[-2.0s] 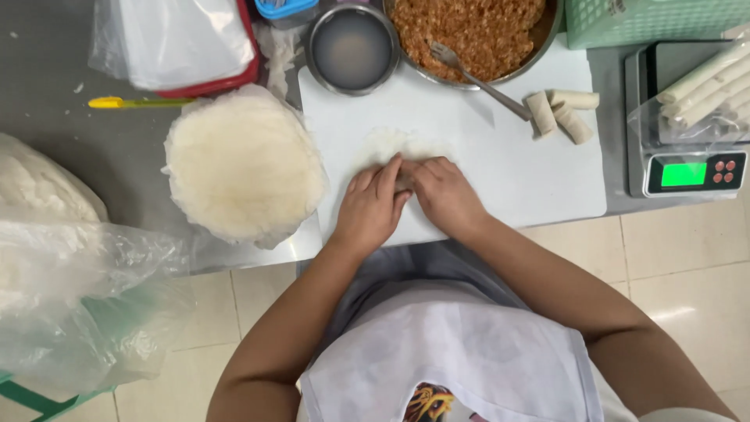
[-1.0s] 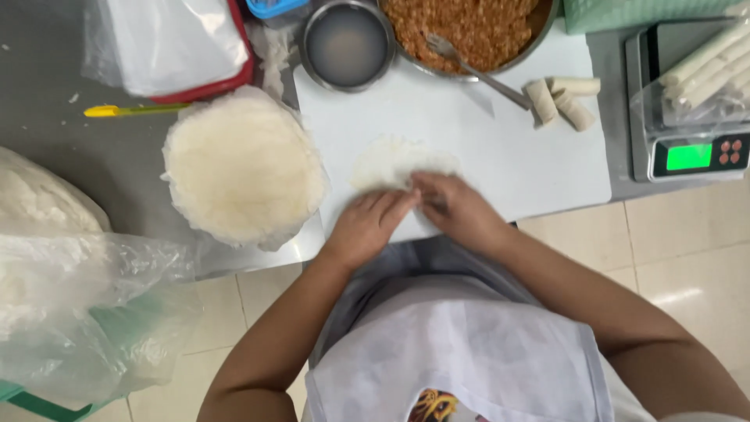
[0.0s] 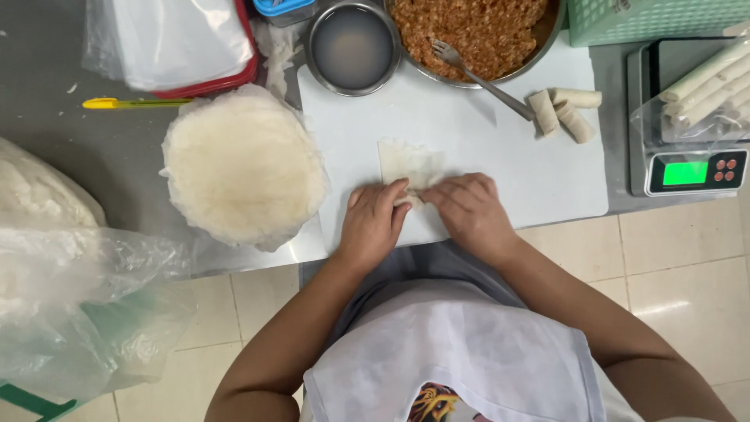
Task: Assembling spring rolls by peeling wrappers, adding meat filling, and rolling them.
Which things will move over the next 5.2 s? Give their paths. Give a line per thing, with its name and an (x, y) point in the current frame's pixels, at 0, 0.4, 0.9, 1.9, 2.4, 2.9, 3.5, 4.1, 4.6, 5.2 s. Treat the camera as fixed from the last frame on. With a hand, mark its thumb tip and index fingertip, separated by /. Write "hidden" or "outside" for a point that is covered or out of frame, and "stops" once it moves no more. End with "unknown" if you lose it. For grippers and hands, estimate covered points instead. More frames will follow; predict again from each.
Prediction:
spring roll wrapper: (411, 175) (404, 181) (403, 164) (393, 197) (395, 199) (395, 200) (394, 202) (399, 212) (583, 99) (589, 97)
left hand: (408, 207)/(406, 183) (404, 211)/(405, 194) (408, 184)/(407, 176) (389, 219)/(400, 208) (386, 222)/(400, 206) (388, 220)/(399, 203) (391, 211)/(386, 201) (387, 222)/(397, 205) (289, 203)/(288, 202) (289, 199)/(289, 196)
right hand: (435, 206)/(425, 198) (420, 203)/(417, 191) (415, 187)/(414, 177) (415, 208)/(397, 179) (404, 184)/(385, 154) (400, 175)/(386, 151) (405, 207)/(405, 200) (406, 218)/(399, 203) (570, 114)/(599, 86) (329, 215)/(324, 202)

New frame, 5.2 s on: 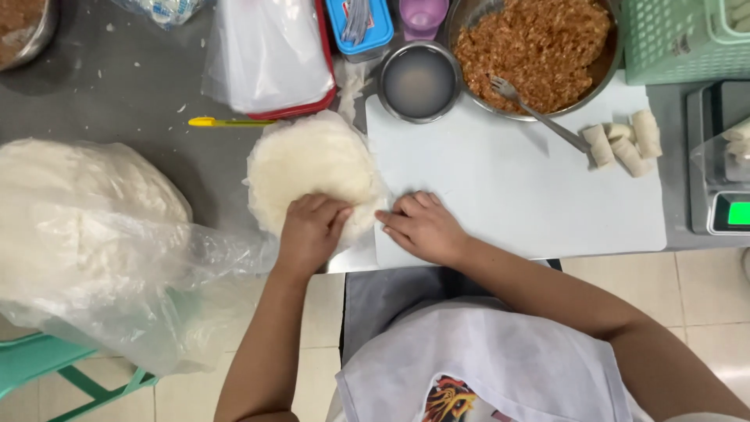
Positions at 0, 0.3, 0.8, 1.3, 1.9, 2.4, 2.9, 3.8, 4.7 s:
metal fork: (538, 115) (538, 115) (538, 115) (538, 115) (538, 115) (538, 115) (538, 115) (591, 98) (519, 231)
spring roll wrapper: (314, 178) (313, 180) (315, 180) (313, 179) (311, 181) (418, 209) (483, 170) (464, 210) (464, 210)
left hand: (349, 212)/(349, 209) (358, 230)/(349, 212) (344, 207)/(342, 215) (331, 202)/(335, 205) (333, 203)/(328, 218) (420, 198)/(426, 194) (439, 212)/(443, 206) (453, 241)/(445, 213) (461, 248)/(467, 202)
right hand: (384, 229)/(379, 217) (376, 231)/(372, 221) (369, 236)/(363, 221) (371, 231)/(359, 214) (349, 250)/(335, 228) (420, 229)/(427, 159) (517, 228)/(502, 216) (615, 94)/(620, 91) (545, 233)/(552, 230)

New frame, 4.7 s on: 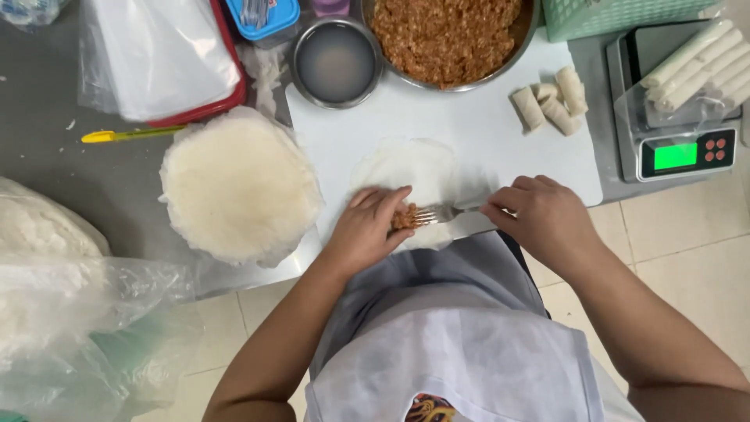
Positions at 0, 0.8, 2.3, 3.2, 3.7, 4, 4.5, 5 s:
metal fork: (463, 210) (473, 85) stops
spring roll wrapper: (404, 191) (404, 191) (416, 173) (401, 166) (407, 176) (387, 200) (383, 211) (388, 216)
left hand: (411, 233)/(409, 186) (381, 277)/(377, 222) (407, 215)/(412, 200) (404, 182)/(397, 179) (393, 183)/(406, 167) (390, 225)/(395, 212) (382, 235)/(389, 220) (381, 234)/(390, 219)
right hand: (489, 208)/(495, 204) (434, 231)/(441, 227) (455, 202)/(445, 190) (418, 194)/(414, 182) (348, 121)/(348, 91) (411, 192)/(399, 176) (401, 227)/(378, 200) (391, 222)/(366, 197)

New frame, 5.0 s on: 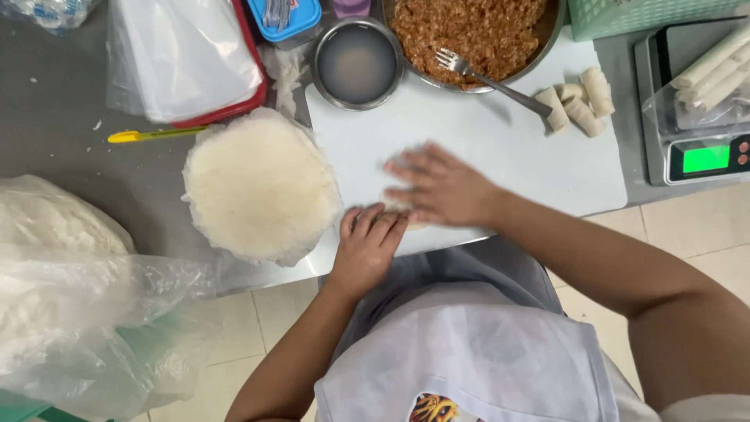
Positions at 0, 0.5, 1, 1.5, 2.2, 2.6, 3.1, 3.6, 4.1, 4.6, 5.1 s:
metal fork: (492, 83) (492, 83) (492, 83) (492, 83) (492, 83) (492, 83) (492, 83) (492, 61) (516, 48) (468, 207) (497, 88)
spring roll wrapper: (404, 215) (397, 211) (402, 187) (419, 231) (561, 82) stops
spring roll wrapper: hidden hidden hidden hidden (255, 182) (358, 223) (439, 147) (416, 188) stops
left hand: (398, 233)/(406, 217) (394, 225)/(392, 214) (395, 180)/(389, 179) (407, 251)/(413, 226) (305, 196)/(301, 199) (345, 192)/(360, 200) (391, 187)/(396, 186) (424, 244)/(428, 227) (425, 263)/(427, 244) (431, 247)/(423, 185) (424, 246)/(418, 188)
right hand: (407, 221)/(382, 195) (407, 228)/(399, 223) (412, 172)/(409, 163) (426, 241)/(418, 223) (377, 184)/(364, 171) (372, 226)/(360, 161) (496, 197)/(491, 191) (523, 78)/(508, 66) (522, 47)/(553, 44) (480, 204)/(487, 205) (530, 102)/(537, 93)

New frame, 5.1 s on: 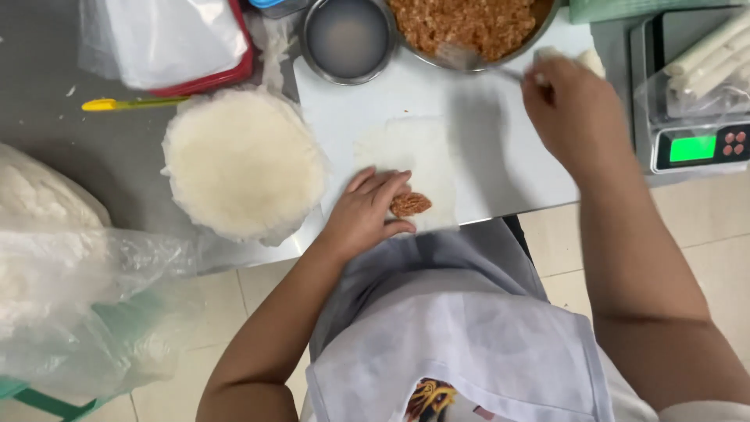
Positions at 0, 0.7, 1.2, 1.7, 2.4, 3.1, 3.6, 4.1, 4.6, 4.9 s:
spring roll wrapper: (405, 172) (404, 156) (408, 155) (403, 150) (398, 151) (393, 147) (397, 144) (393, 147) (395, 135) (390, 138)
portion of meat filling: (410, 204) (405, 177) hidden hidden hidden hidden hidden hidden hidden hidden
left hand: (414, 230)/(409, 171) (405, 205)/(382, 162) (404, 202)/(408, 167) (367, 190)/(372, 169) (404, 189)/(396, 164) (394, 189)/(405, 179) (405, 190)/(407, 173) (402, 181)/(400, 170) (403, 165)/(409, 154) (397, 161)/(406, 151)
right hand: (525, 85)/(532, 76) (432, 159)/(423, 148) (414, 204)/(403, 183) (403, 192)/(389, 181) (420, 192)/(404, 183) (415, 165)/(409, 149) (414, 183)/(407, 175) (415, 162)/(410, 144) (413, 157)/(408, 147) (381, 97)/(378, 73)

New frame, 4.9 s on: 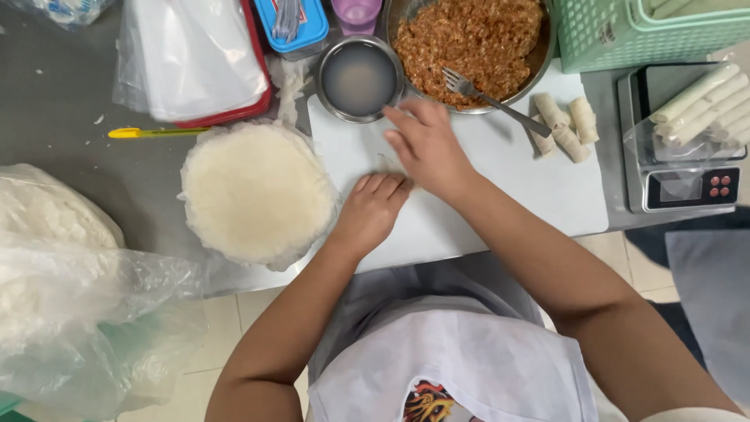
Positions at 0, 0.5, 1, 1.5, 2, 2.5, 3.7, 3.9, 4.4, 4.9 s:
spring roll wrapper: (396, 172) (389, 210) (388, 213) (391, 213) (394, 219) (395, 215) (462, 191) (636, 90) (574, 118) (574, 118)
left hand: (402, 193)/(410, 184) (392, 238)/(399, 226) (391, 239)/(398, 225) (389, 237)/(398, 224) (389, 235)/(396, 224) (386, 215)/(382, 209) (394, 253)/(391, 203) (400, 249)/(394, 210) (402, 249)/(396, 220) (399, 249)/(393, 223)
right hand: (389, 134)/(387, 112) (412, 227)/(404, 198) (410, 208)/(394, 178) (402, 202)/(385, 171) (385, 199)/(370, 179) (404, 217)/(400, 212) (485, 198)/(474, 188) (629, 111)/(646, 96) (415, 173)/(412, 148) (428, 144)/(436, 116)

